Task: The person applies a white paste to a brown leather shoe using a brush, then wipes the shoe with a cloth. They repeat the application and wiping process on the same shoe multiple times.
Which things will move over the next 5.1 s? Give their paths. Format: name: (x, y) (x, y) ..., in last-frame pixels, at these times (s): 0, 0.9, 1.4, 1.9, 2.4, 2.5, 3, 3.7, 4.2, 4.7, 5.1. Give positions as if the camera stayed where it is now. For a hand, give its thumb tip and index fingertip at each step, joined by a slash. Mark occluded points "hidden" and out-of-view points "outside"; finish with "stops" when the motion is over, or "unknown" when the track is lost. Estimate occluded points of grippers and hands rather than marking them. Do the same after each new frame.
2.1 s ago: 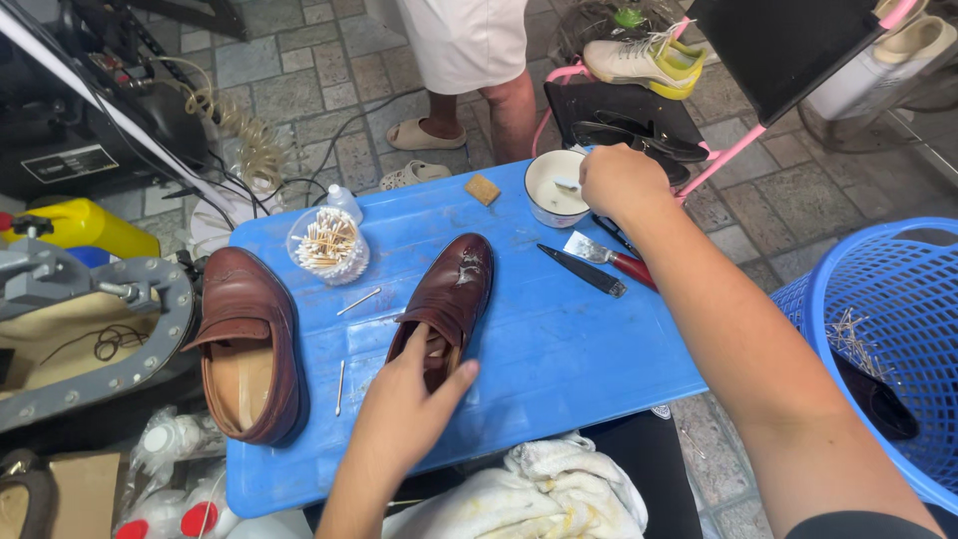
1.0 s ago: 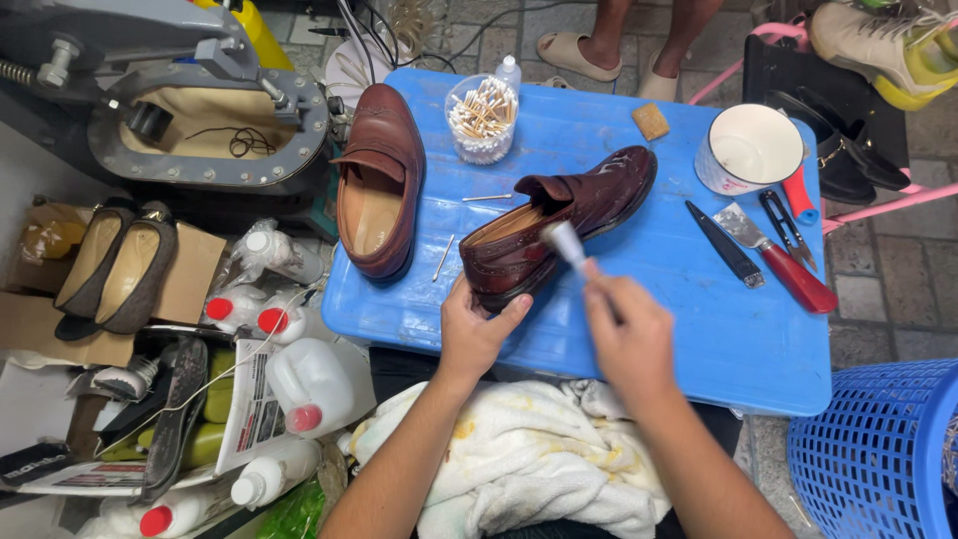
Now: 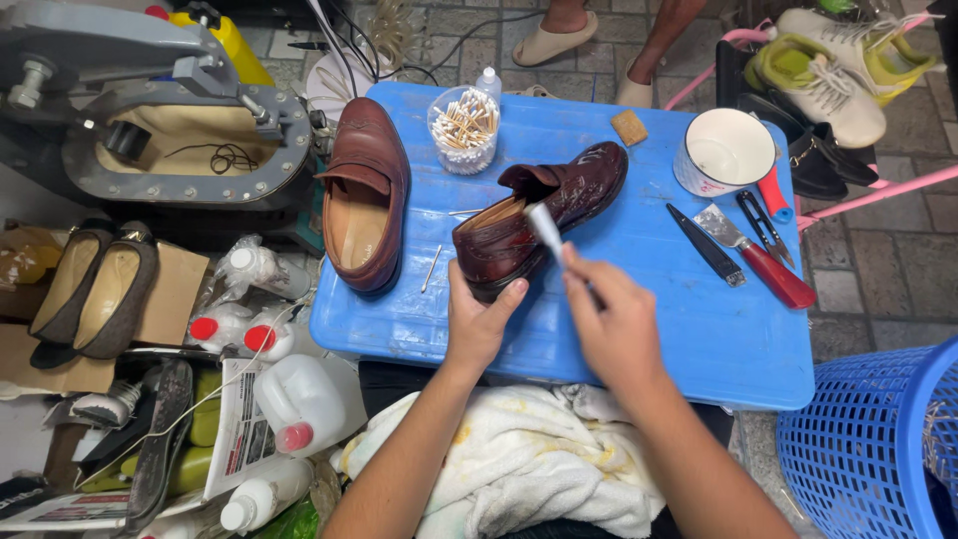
brown leather loafer: (536, 216) (551, 207) (550, 204) (558, 206) (561, 206) (559, 210) (571, 215) (535, 221) (540, 220) (542, 214) (547, 208)
white toothbrush: (560, 250) (541, 251) (569, 253) (593, 248) (630, 237) (596, 268) (591, 262) (658, 240) (719, 158) (601, 242) (532, 267)
left hand: (522, 285)/(493, 255) (544, 270)/(501, 200) (558, 275)/(488, 199) (564, 276)/(500, 196) (574, 269)/(504, 196) (572, 269)/(509, 196) (572, 283)/(514, 195) (525, 282)/(501, 244) (496, 279)/(498, 259) (511, 264)/(514, 253) (517, 267)/(516, 257)
right hand: (570, 277)/(568, 252) (574, 285)/(545, 246) (598, 294)/(574, 253) (617, 291)/(597, 248) (639, 264)/(635, 238) (607, 293)/(600, 267) (610, 305)/(597, 261) (659, 253)/(664, 239) (742, 162)/(757, 153) (606, 261)/(608, 237) (557, 290)/(547, 261)

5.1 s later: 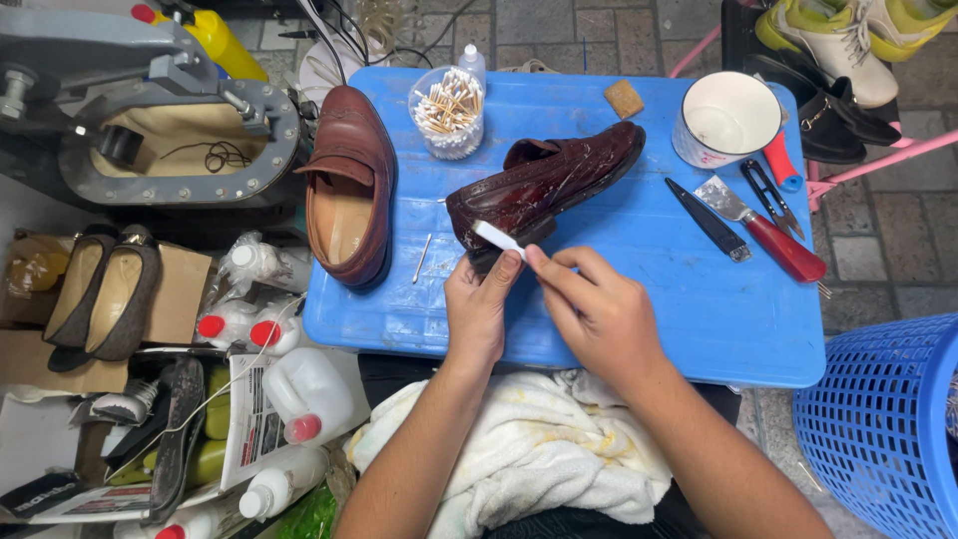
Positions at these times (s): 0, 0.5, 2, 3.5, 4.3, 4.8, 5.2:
brown leather loafer: (542, 187) (540, 184) (529, 191) (532, 234) (542, 249) stops
white toothbrush: (524, 253) (567, 222) (605, 213) (661, 214) (627, 243) (601, 269) (585, 281)
left hand: (512, 252)/(512, 240) (510, 252)/(512, 241) (479, 256)/(495, 239) (485, 306)/(475, 262) (490, 338)/(454, 234) (499, 339)/(453, 232) (497, 344)/(453, 237)
right hand: (552, 275)/(539, 246) (571, 251)/(561, 222) (627, 234)/(611, 209) (659, 231)/(657, 211) (644, 263)/(641, 240) (606, 293)/(602, 268) (599, 300)/(593, 275)

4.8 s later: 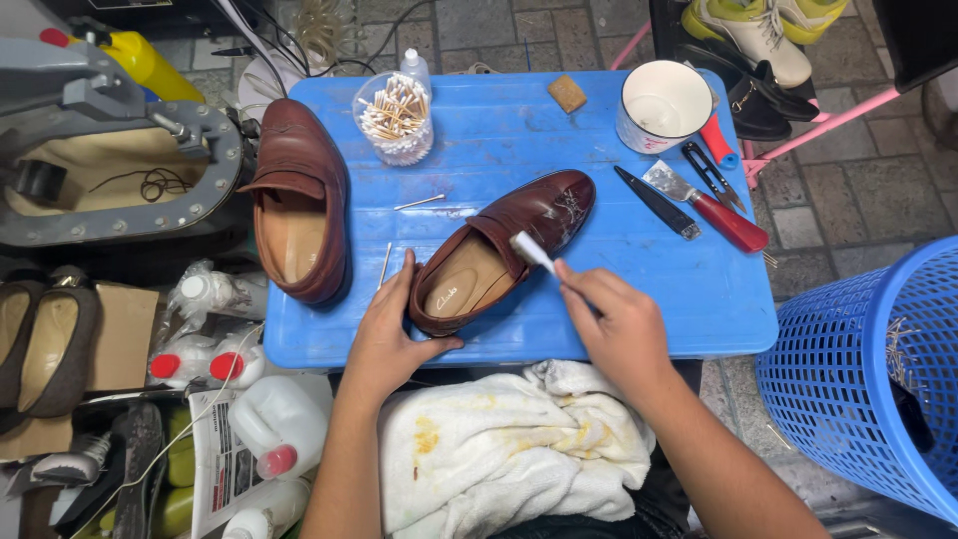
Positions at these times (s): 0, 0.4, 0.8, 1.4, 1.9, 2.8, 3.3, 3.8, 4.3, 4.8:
brown leather loafer: (500, 252) (502, 257) (497, 251) (498, 249) (499, 248) (504, 247) (496, 252) (498, 246) (486, 239) (497, 227)
white toothbrush: (554, 269) (540, 283) (691, 125) (659, 153) (576, 251) (589, 230) (605, 213) (614, 228) (582, 228) (564, 236)
left hand: (462, 349)/(406, 246) (460, 354)/(406, 250) (460, 346)/(404, 246) (461, 341)/(404, 241) (460, 341)/(404, 241) (464, 346)/(408, 242) (463, 344)/(406, 244) (462, 341)/(403, 243) (454, 330)/(379, 236) (475, 304)/(378, 240)
right hand: (561, 293)/(554, 269) (555, 301)/(546, 276) (703, 134)/(695, 120) (671, 182)/(671, 152) (589, 269)/(584, 247) (596, 248)/(592, 229) (613, 227)/(612, 206) (610, 248)/(612, 229) (594, 246)/(593, 225) (568, 255)/(568, 236)

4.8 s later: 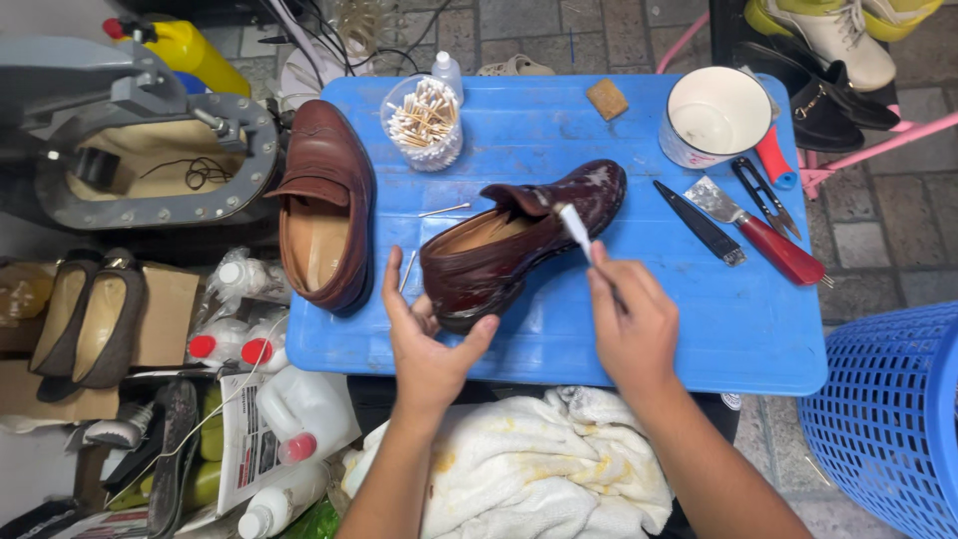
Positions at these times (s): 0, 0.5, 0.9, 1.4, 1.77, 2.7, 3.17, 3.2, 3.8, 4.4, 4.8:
brown leather loafer: (516, 240) (538, 211) (539, 203) (543, 208) (537, 205) (535, 204) (531, 207) (531, 207) (523, 197) (512, 192) (508, 195)
white toothbrush: (588, 252) (567, 258) (573, 256) (563, 273) (751, 115) (570, 247) (550, 282) (560, 270) (555, 248) (548, 245) (533, 254)
left hand: (491, 321)/(394, 251) (531, 283)/(408, 205) (545, 275)/(421, 198) (548, 282)/(431, 206) (532, 286)/(419, 217) (537, 289)/(434, 226) (530, 284)/(426, 222) (530, 284)/(426, 222) (516, 279)/(425, 227) (494, 274)/(423, 237) (474, 272)/(418, 245)
right hand: (592, 272)/(593, 251) (608, 296)/(577, 255) (612, 306)/(574, 260) (603, 307)/(575, 265) (759, 134)/(754, 114) (604, 285)/(579, 244) (584, 310)/(557, 273) (589, 305)/(566, 267) (562, 262)/(559, 239) (555, 264)/(552, 247) (542, 276)/(538, 255)

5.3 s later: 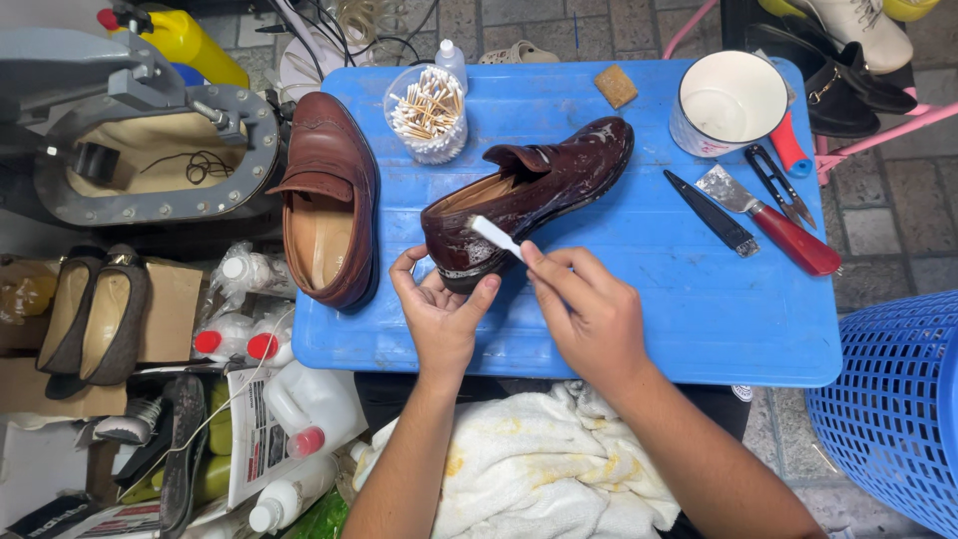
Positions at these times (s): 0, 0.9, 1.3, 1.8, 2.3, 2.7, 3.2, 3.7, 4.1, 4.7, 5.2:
brown leather loafer: (524, 195) (513, 217) (536, 240) (534, 243) (537, 243) (538, 242) (530, 239) (551, 235) stops
white toothbrush: (519, 252) (635, 189) (616, 233) (611, 258) (665, 211) (660, 215) (611, 258) (738, 110) (752, 91) (587, 266) (596, 249)
left hand: (488, 281)/(428, 248) (466, 297)/(416, 255) (490, 327)/(432, 253) (487, 330)/(427, 234) (490, 332)/(429, 233) (493, 328)/(430, 229) (480, 347)/(412, 232) (506, 224)/(511, 242) (517, 224)/(526, 248) (513, 216)/(527, 241) (511, 216)/(531, 240)
right hand: (533, 276)/(529, 249) (637, 214)/(638, 187) (623, 258)/(620, 232) (622, 281)/(618, 255) (668, 230)/(669, 205) (663, 237)/(662, 214) (618, 276)/(616, 253) (767, 114)/(750, 100) (763, 116)/(765, 90) (596, 287)/(592, 261) (606, 271)/(598, 248)

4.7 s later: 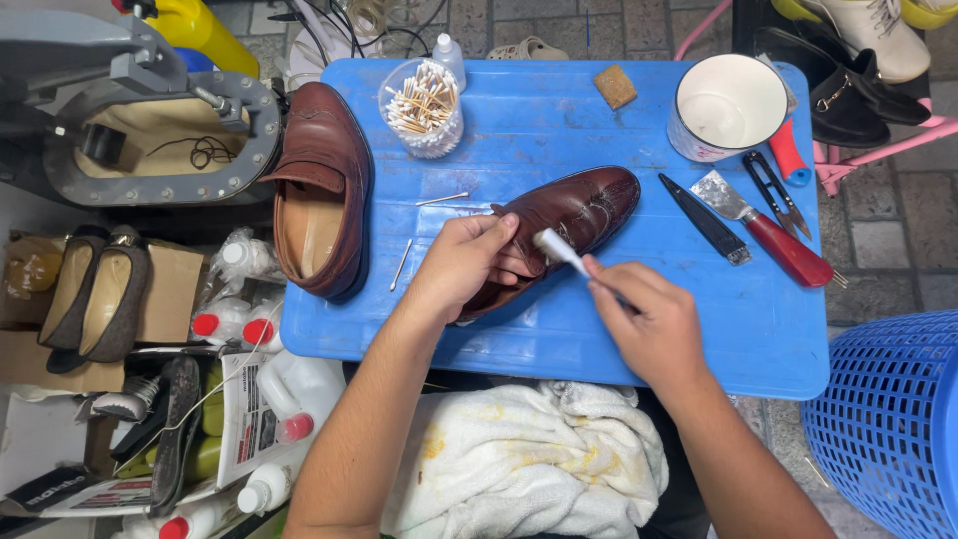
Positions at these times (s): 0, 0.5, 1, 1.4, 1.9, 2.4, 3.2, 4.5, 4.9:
brown leather loafer: (545, 237) (549, 236) (546, 236) (546, 235) (548, 236) (544, 233) (553, 236) (538, 217) (538, 217)
white toothbrush: (584, 269) (593, 252) (585, 268) (582, 273) (602, 245) (613, 249) (729, 228) (733, 257) (733, 257)
stained white towel: (524, 460) (524, 460) (524, 460) (524, 460) (524, 460) (524, 460) (524, 460) (594, 442) (586, 437)
left hand: (512, 217)/(526, 241) (510, 216)/(530, 241) (509, 213)/(524, 240) (512, 211)/(523, 240) (512, 214)/(528, 239) (514, 213)/(530, 234) (505, 190)/(533, 215) (569, 434)/(572, 401) (451, 501)/(492, 493)
right hand: (591, 291)/(588, 265) (602, 276)/(595, 253) (595, 282)/(586, 261) (598, 284)/(596, 273) (609, 261)/(605, 244) (628, 262)/(628, 254) (719, 249)/(731, 225) (771, 383)/(734, 340) (712, 336)/(714, 306)

